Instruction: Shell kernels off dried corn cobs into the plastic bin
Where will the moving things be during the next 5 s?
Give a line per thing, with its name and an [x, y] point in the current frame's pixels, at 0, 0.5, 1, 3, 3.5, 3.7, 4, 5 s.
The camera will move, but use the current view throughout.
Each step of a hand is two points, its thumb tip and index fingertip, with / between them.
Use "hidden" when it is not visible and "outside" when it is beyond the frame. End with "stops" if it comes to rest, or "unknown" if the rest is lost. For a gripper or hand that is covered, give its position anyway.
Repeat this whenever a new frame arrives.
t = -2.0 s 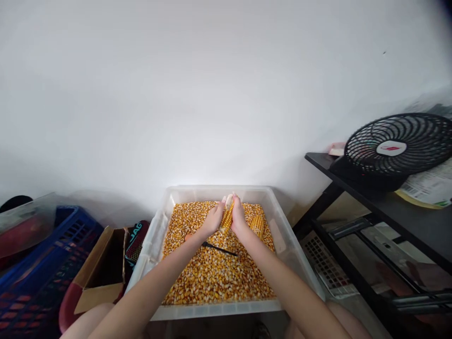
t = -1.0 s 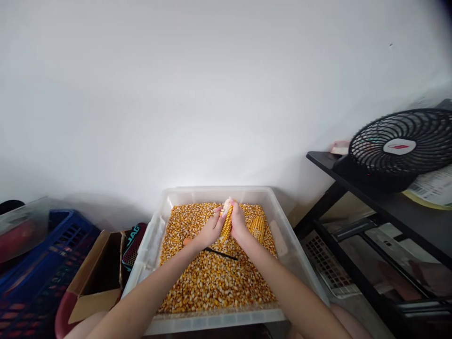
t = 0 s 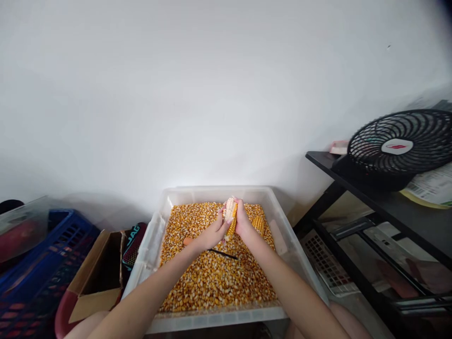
partly shelled corn cob: [231, 218] [232, 215] [234, 216] [232, 215] [233, 214] [232, 217] [229, 215] [212, 208]
left hand: [231, 222]/[228, 209] [237, 228]/[234, 209] [229, 215]/[236, 222] [236, 231]/[239, 216] [235, 225]/[234, 219] [229, 216]/[233, 216] [233, 220]/[232, 221] [219, 210]/[215, 203]
right hand: [237, 197]/[230, 204] [240, 194]/[233, 201] [241, 195]/[234, 201] [232, 198]/[225, 206] [240, 196]/[231, 204] [238, 196]/[229, 204] [229, 196]/[219, 203] [214, 225]/[213, 218]

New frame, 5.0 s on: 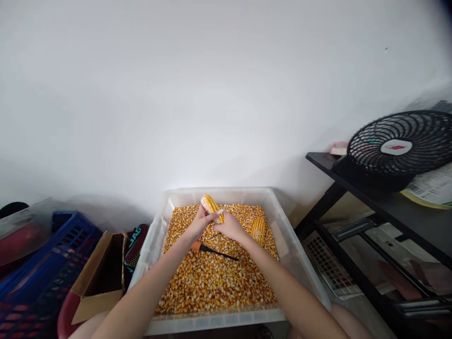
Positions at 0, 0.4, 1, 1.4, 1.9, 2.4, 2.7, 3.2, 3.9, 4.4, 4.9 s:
left hand: [220, 211]/[216, 204] [221, 215]/[217, 206] [220, 211]/[217, 207] [217, 207]/[216, 210] [215, 204]/[215, 209] [214, 205]/[215, 208] [212, 204]/[213, 210] [208, 201]/[213, 206] [214, 205]/[213, 206] [206, 203]/[208, 204] [203, 198]/[211, 204]
right hand: [215, 226]/[214, 219] [217, 225]/[214, 218] [219, 226]/[217, 221] [218, 227]/[218, 220] [221, 225]/[220, 217] [222, 224]/[219, 215] [222, 225]/[219, 214] [222, 224]/[219, 212] [224, 221]/[222, 212] [221, 224]/[218, 212] [223, 221]/[223, 212]

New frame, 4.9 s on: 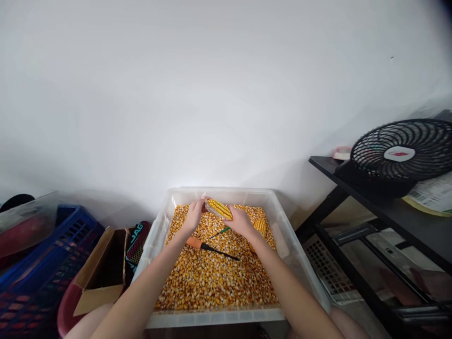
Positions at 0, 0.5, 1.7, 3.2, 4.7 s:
left hand: [207, 197]/[214, 203] [216, 204]/[214, 211] [220, 207]/[213, 209] [218, 203]/[217, 213] [223, 212]/[221, 213]

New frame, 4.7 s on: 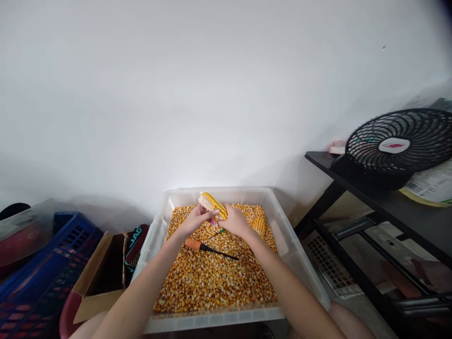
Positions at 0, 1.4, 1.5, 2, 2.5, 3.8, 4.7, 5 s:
partly shelled corn cob: [213, 206] [209, 208] [209, 207] [210, 208] [212, 207] [228, 222] [231, 225] [232, 221]
left hand: [219, 212]/[218, 213] [221, 217]/[216, 221] [221, 218]/[215, 222] [217, 222]/[216, 222] [223, 225]/[220, 220] [238, 246]/[235, 242] [236, 244]/[234, 247] [239, 245]/[230, 240]
right hand: [215, 220]/[218, 212] [212, 225]/[213, 213] [212, 226]/[213, 213] [214, 228]/[212, 215] [212, 235]/[209, 217] [220, 209]/[224, 204] [223, 209]/[224, 204] [227, 205]/[227, 202]

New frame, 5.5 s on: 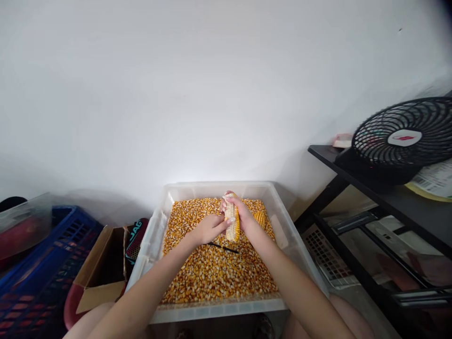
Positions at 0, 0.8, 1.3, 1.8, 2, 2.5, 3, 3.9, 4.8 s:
partly shelled corn cob: [232, 218] [227, 216] [229, 224] [227, 223] [225, 225] [225, 224] [227, 226] [222, 218] [212, 206]
left hand: [233, 222]/[224, 234] [238, 231]/[232, 226] [236, 241]/[230, 237] [235, 237]/[229, 231] [234, 234]/[221, 232] [234, 234]/[227, 230] [234, 234]/[229, 232] [230, 218]/[225, 216] [219, 208]/[214, 208]
right hand: [226, 199]/[228, 197] [220, 199]/[224, 197] [220, 203]/[222, 200] [221, 201]/[222, 199] [220, 203]/[220, 202] [219, 206]/[219, 204] [217, 208]/[218, 206] [221, 199]/[219, 197] [212, 221]/[212, 212]

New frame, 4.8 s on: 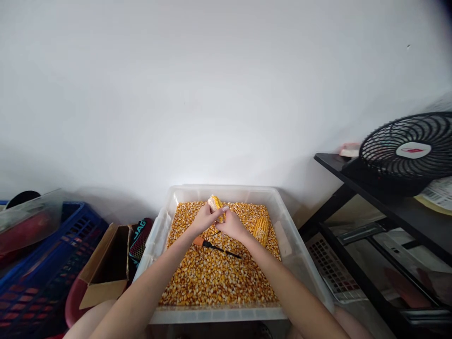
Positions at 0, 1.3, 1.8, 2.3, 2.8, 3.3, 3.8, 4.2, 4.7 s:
left hand: [224, 211]/[219, 211] [219, 206]/[215, 209] [218, 203]/[216, 208] [216, 200]/[215, 208] [214, 199]/[215, 207] [213, 198]/[218, 205] [217, 200]/[216, 204] [217, 203]/[217, 205] [220, 205]/[217, 204]

